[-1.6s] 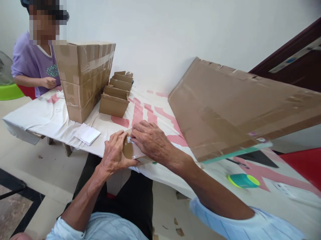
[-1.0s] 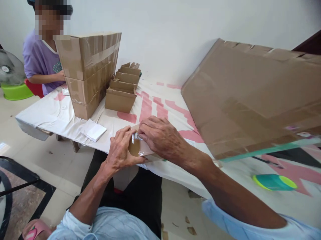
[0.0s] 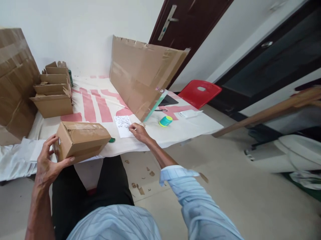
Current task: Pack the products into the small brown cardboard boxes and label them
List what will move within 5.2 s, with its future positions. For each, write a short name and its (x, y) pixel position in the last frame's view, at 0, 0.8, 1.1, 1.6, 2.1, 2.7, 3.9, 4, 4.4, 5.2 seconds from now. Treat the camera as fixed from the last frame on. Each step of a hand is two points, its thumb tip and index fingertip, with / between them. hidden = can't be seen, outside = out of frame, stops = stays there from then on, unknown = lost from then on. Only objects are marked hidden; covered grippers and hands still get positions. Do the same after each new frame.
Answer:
small brown cardboard box: (83, 141) (83, 141) (83, 141) (83, 144) (83, 145) (78, 149) (76, 149) (77, 149) (77, 150) (77, 152)
green utility knife: (112, 140) (112, 140) (112, 140) (112, 140) (112, 140) (112, 140) (105, 135) (104, 132) (90, 131) (68, 140)
small paper clip: (128, 127) (121, 130) (121, 129) hidden hidden hidden hidden hidden hidden hidden
left hand: (73, 156)/(60, 138) (74, 157)/(60, 139) (74, 157)/(60, 139) (78, 161)/(62, 141) (80, 164)/(65, 144) (65, 169)/(53, 149) (63, 164)/(49, 149) (63, 164)/(49, 150) (63, 163)/(53, 149) (64, 164)/(55, 145)
right hand: (130, 129)/(130, 130) (122, 131)/(121, 132) (122, 131)/(121, 131) (122, 134)/(122, 136) (122, 134)/(121, 135) (101, 138)/(100, 137) (105, 138)/(106, 138) (105, 135)/(106, 136) (92, 131)/(92, 132) (66, 141)/(67, 142)

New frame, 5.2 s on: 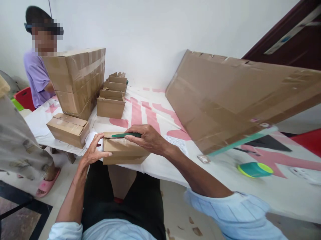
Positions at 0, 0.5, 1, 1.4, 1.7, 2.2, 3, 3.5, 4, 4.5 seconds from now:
small brown cardboard box: (125, 149) (125, 148) (125, 146) (124, 143) (124, 143) (125, 145) (126, 146) (127, 147) stops
green utility knife: (126, 135) (119, 132) (148, 133) (166, 134) (154, 149) (163, 158) stops
left hand: (112, 154)/(107, 136) (110, 151)/(107, 134) (110, 150)/(107, 130) (110, 149)/(106, 127) (109, 150)/(105, 125) (108, 154)/(106, 126) (111, 155)/(107, 129) stops
right hand: (125, 136)/(124, 137) (119, 132)/(124, 133) unknown

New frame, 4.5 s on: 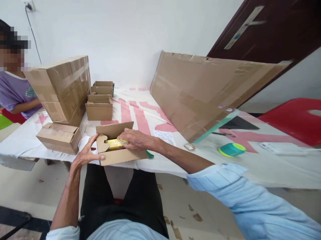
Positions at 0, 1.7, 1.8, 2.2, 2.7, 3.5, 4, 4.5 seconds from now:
yellow snack box: (116, 143) (109, 110) (108, 111) (107, 111) (109, 90) (123, 94) (125, 106) (106, 115)
left hand: (105, 157)/(99, 133) (103, 114)/(100, 115) unknown
right hand: (124, 144)/(119, 142) (116, 106)/(113, 105) (115, 106)/(113, 106) (115, 107)/(111, 107) (124, 88)/(118, 81) (130, 108)/(126, 97) (129, 115)/(130, 108) (111, 121)/(111, 117)

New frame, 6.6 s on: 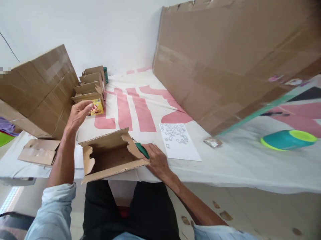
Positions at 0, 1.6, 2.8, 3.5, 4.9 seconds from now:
small brown cardboard box: (111, 157) hidden (86, 117) stops
folded white paper: (79, 157) (79, 157) (79, 157) (79, 157) (113, 167)
left hand: (92, 105)/(92, 106) (85, 175)/(84, 166) (95, 162)/(89, 158) (99, 159)/(90, 153) (89, 162)/(88, 161)

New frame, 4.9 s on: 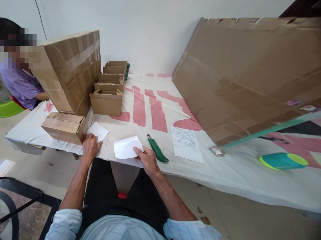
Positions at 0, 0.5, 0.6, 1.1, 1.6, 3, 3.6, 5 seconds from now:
folded white paper: (127, 148) (126, 148) (125, 149) (125, 149) (125, 149) (122, 147) (122, 144) (129, 141)
folded white paper: (98, 131) (104, 133) (105, 134) (114, 139) (116, 139) (114, 136) (115, 134) (124, 130)
small paper clip: hidden hidden hidden hidden hidden (140, 146) (146, 147) (187, 136)
left hand: (100, 142)/(100, 141) (97, 134)/(97, 141) (98, 134)/(98, 141) (107, 136)/(106, 147) (118, 141)/(109, 147) (115, 138)/(111, 139) (116, 137)/(111, 138) (128, 132)/(119, 132)
right hand: (133, 147)/(133, 150) (131, 147)/(132, 152) (130, 147)/(132, 152) (130, 146)/(128, 147) (132, 146)/(129, 149) (140, 149)/(139, 148) (149, 147)/(146, 147) (187, 137)/(185, 138)

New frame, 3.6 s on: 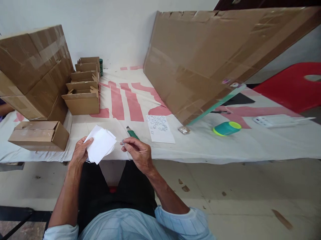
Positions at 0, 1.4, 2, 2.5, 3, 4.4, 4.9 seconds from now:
folded white paper: (101, 145) (109, 140) (111, 145) (109, 143) hidden (114, 149) (113, 149)
folded white paper: (94, 136) (104, 130) (105, 134) (103, 133) hidden (102, 132) (93, 130)
small paper clip: (122, 143) (159, 125) (158, 127) hidden hidden hidden hidden
left hand: (94, 139)/(91, 140) (107, 132)/(99, 132) (106, 133)/(99, 138) (104, 133)/(99, 136) unknown
right hand: (124, 143)/(122, 143) (159, 125)/(157, 126) (159, 128)/(157, 130) (168, 124)/(164, 129) (170, 122)/(166, 131) (122, 140)/(122, 148) (118, 143)/(119, 149)

